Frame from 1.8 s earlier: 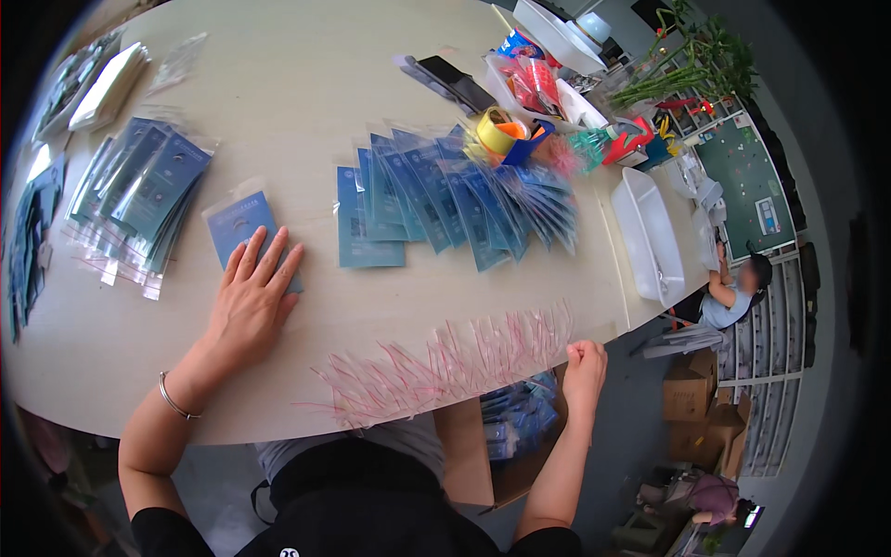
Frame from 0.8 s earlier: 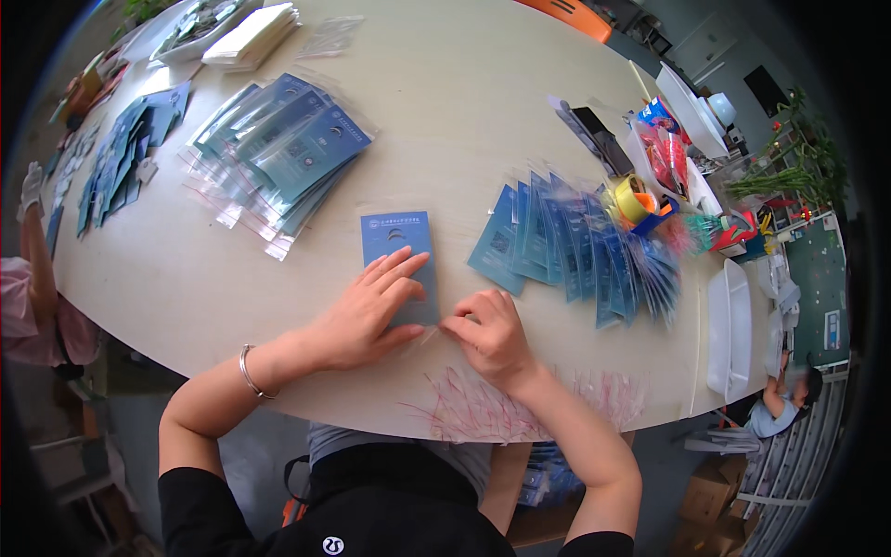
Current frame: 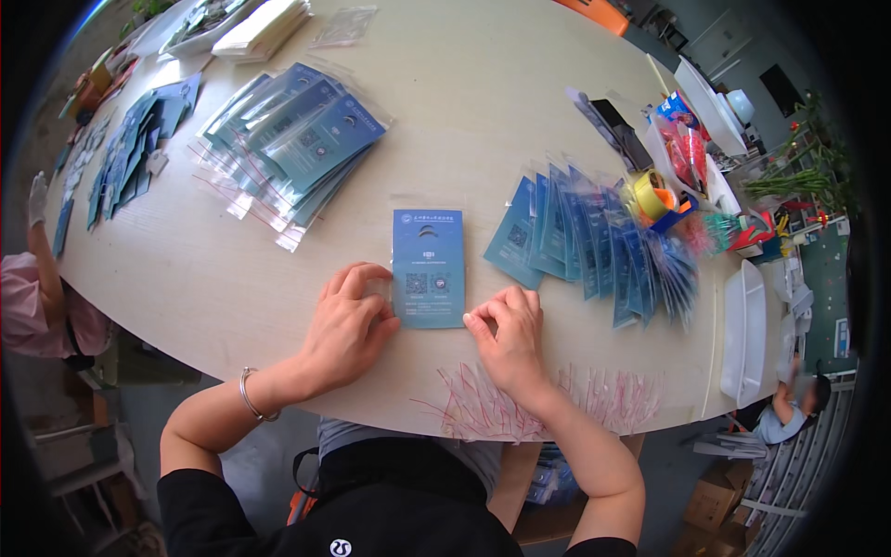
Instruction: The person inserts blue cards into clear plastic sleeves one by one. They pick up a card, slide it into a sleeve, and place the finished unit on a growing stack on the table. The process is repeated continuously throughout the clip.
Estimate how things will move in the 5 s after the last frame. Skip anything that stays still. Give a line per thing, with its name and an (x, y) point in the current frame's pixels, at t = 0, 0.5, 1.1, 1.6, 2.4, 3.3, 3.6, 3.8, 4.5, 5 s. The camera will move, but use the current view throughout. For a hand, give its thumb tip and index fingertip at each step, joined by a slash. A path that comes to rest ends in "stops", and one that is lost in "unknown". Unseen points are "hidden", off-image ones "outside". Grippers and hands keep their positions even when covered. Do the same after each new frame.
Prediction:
blue card in clear sleeve: (427, 267) (430, 267) (478, 234) (516, 236) stops
blue card in clear sleeve: (329, 141) (329, 141) (329, 141) (329, 141) (430, 269) (436, 258) (426, 262) (427, 268) (443, 268) (445, 271)
thin red and clear peel strip: hidden hidden hidden hidden (431, 344) (661, 416) (647, 413) hidden hidden hidden
left hand: (390, 325)/(382, 321) (389, 323)/(384, 317) (361, 317)/(388, 278) (403, 285)/(409, 242) (440, 310)/(466, 269) (432, 317)/(453, 255) (432, 317)/(448, 256) (437, 320)/(454, 257) (401, 348)/(407, 322) (401, 330)/(399, 319)
right hand: (465, 319)/(473, 321) (468, 319)/(478, 318) (488, 320)/(496, 280) (499, 315)/(507, 283) (476, 341)/(473, 322) (661, 422)/(662, 425) (653, 420)/(653, 418) (581, 357)/(590, 344) (474, 331)/(477, 325) (480, 330)/(484, 328)

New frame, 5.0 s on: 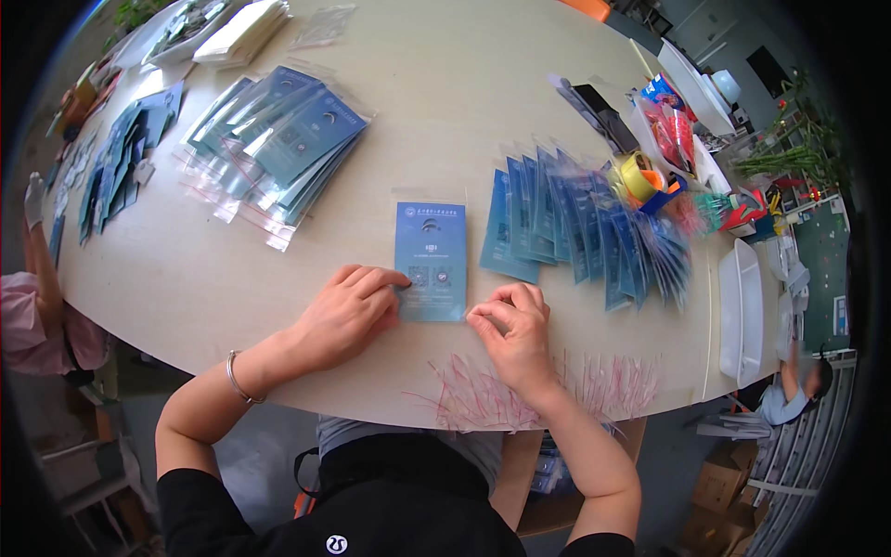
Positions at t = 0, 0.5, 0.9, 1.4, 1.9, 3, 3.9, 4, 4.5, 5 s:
blue card in clear sleeve: (430, 262) (431, 263) (431, 263) (438, 253) (502, 224) (483, 216) stops
blue card in clear sleeve: (313, 136) (313, 136) (313, 136) (313, 136) (326, 140) (418, 239) (420, 230) (410, 229) (406, 230) (413, 238)
thin red and clear peel strip: hidden hidden hidden hidden hidden (437, 317) (439, 348) (511, 368) (629, 393) hidden
left hand: (391, 323)/(387, 313) (391, 316)/(382, 316) (388, 313)/(386, 306) (390, 342)/(416, 305) (336, 219)/(320, 162) (432, 308)/(461, 265) (423, 292)/(450, 246) (419, 290)/(443, 244) (410, 292)/(439, 241) (427, 305)/(437, 271)
right hand: (470, 320)/(474, 317) (468, 319)/(477, 320) (469, 320)/(478, 320) (464, 332)/(459, 296) (521, 293)/(527, 265) (471, 317)/(470, 303) (466, 355)/(476, 349) (536, 368)/(545, 367) (625, 403)/(628, 396) (464, 296)/(464, 282)

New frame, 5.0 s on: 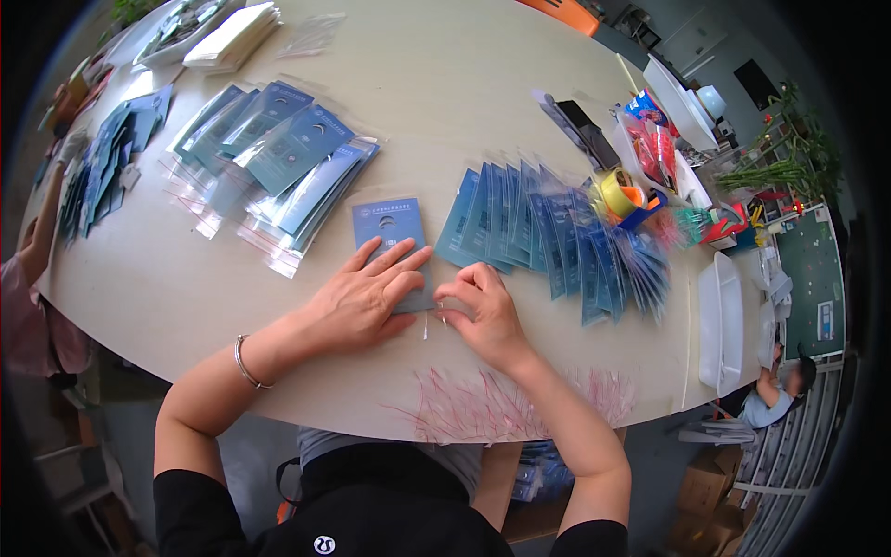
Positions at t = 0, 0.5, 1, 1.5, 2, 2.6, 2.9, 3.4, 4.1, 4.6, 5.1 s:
blue card in clear sleeve: (394, 253) (405, 255) (411, 256) (408, 256) (408, 257) (409, 255) (415, 244) (417, 246) (469, 238) (465, 245) (465, 245)
blue card in clear sleeve: (298, 148) (298, 148) (298, 148) (298, 148) (298, 148) (298, 148) (298, 148) (298, 148) (314, 159) (398, 258) (374, 267)
thin red and clear peel strip: hidden hidden hidden hidden hidden hidden hidden hidden hidden (351, 332) (394, 341)
left hand: (407, 320)/(417, 285) (372, 336)/(368, 312) (375, 321)/(375, 305) (370, 313)/(368, 304) (370, 308)/(365, 301) (376, 309)/(381, 292) (371, 319)/(394, 288) (360, 317)/(377, 286) (302, 195)/(313, 160) (395, 307)/(425, 286) (403, 306)/(410, 256)
right hand: (443, 310)/(443, 297) (439, 313)/(445, 309) (441, 314)/(449, 310) (442, 314)/(448, 312) (444, 311)/(450, 313) (449, 307)/(456, 294) (435, 322)/(429, 282) (460, 324)/(463, 283) (467, 314)/(495, 277) (475, 325)/(475, 300) (423, 339)/(424, 331)

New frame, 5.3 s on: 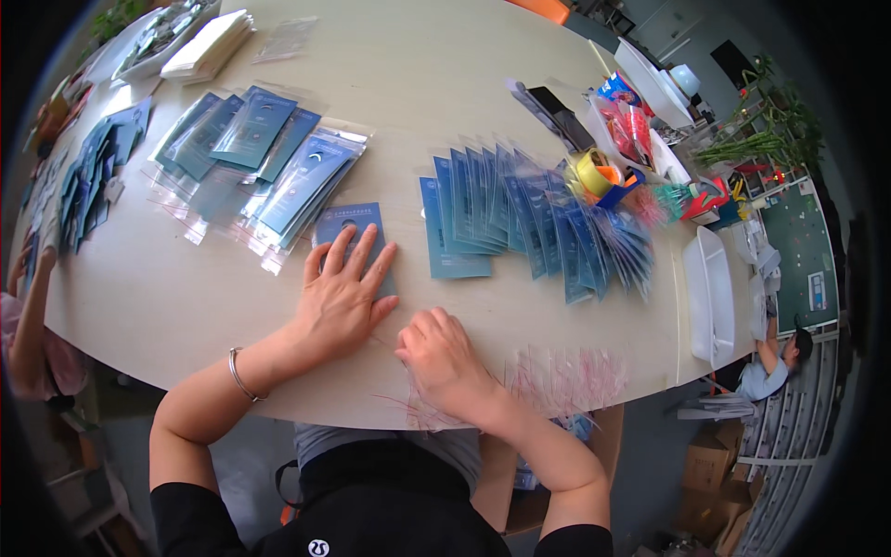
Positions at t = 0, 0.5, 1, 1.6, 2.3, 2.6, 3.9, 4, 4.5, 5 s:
blue card in clear sleeve: (355, 258) (355, 254) (355, 264) (365, 277) (374, 273) (374, 273) (434, 231) (438, 231) (417, 232) (417, 232)
blue card in clear sleeve: (302, 188) (302, 188) (302, 188) (302, 188) (302, 188) (302, 188) (358, 253) (382, 273) (358, 270) (348, 262)
thin red and clear peel strip: (390, 348) (609, 401) hidden hidden hidden hidden hidden hidden hidden hidden
thin red and clear peel strip: hidden hidden hidden hidden hidden hidden hidden hidden (377, 344) (468, 385)
left hand: (386, 297)/(385, 244) (377, 298)/(383, 241) (381, 303)/(385, 250) (351, 348)/(345, 319) (346, 339)/(338, 332) (345, 333)/(337, 331) (356, 325)/(358, 303) (383, 340)/(390, 314) (384, 305)/(387, 254) (370, 300)/(379, 249)
right hand: (399, 355)/(404, 348) (607, 404)/(610, 404) (494, 335)/(498, 316) (415, 322)/(419, 318) (419, 323)/(424, 322) (418, 321)/(426, 323) (466, 295)/(464, 262) (469, 295)/(466, 264) (414, 340)/(411, 327) (487, 387)/(498, 384)

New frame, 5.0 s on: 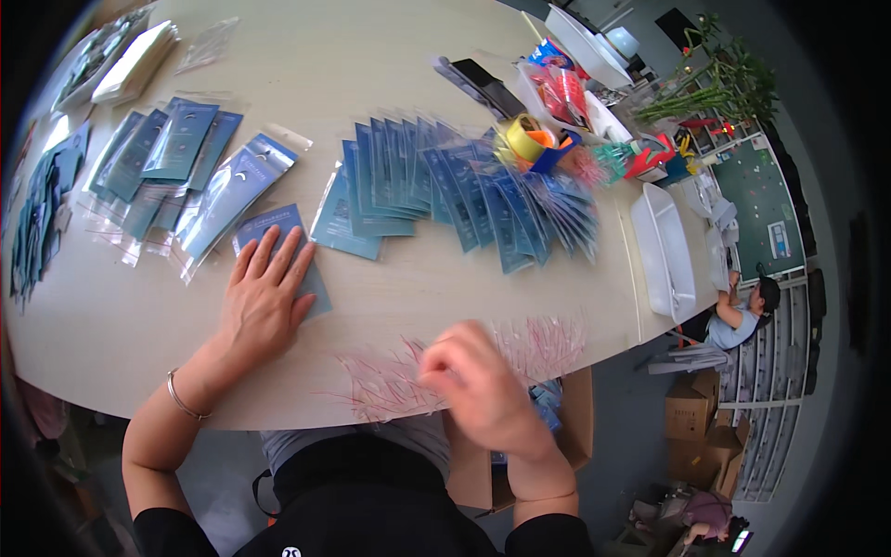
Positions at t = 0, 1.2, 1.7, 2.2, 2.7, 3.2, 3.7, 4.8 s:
blue card in clear sleeve: (283, 260) (296, 271) (302, 274) (303, 274) (296, 269) (328, 214) hidden hidden
fanned bunch of sleeved blue cards: (462, 192) (462, 192) (462, 192) (462, 192) (462, 192) (463, 190) (466, 198) (378, 174)
left hand: (308, 296)/(310, 243) (314, 315)/(311, 274) (288, 348)/(278, 339) (282, 341)/(274, 340) (300, 352)/(321, 314) (292, 208)/(298, 190) (403, 152)/(388, 170) (331, 140)/(368, 144)
right hand: (431, 372)/(442, 369) (352, 327)/(352, 321) (353, 320)/(360, 315) (350, 312)/(363, 313) (350, 325)/(337, 294) (568, 205)/(569, 189) (522, 211)/(546, 208) (373, 175)/(420, 134)

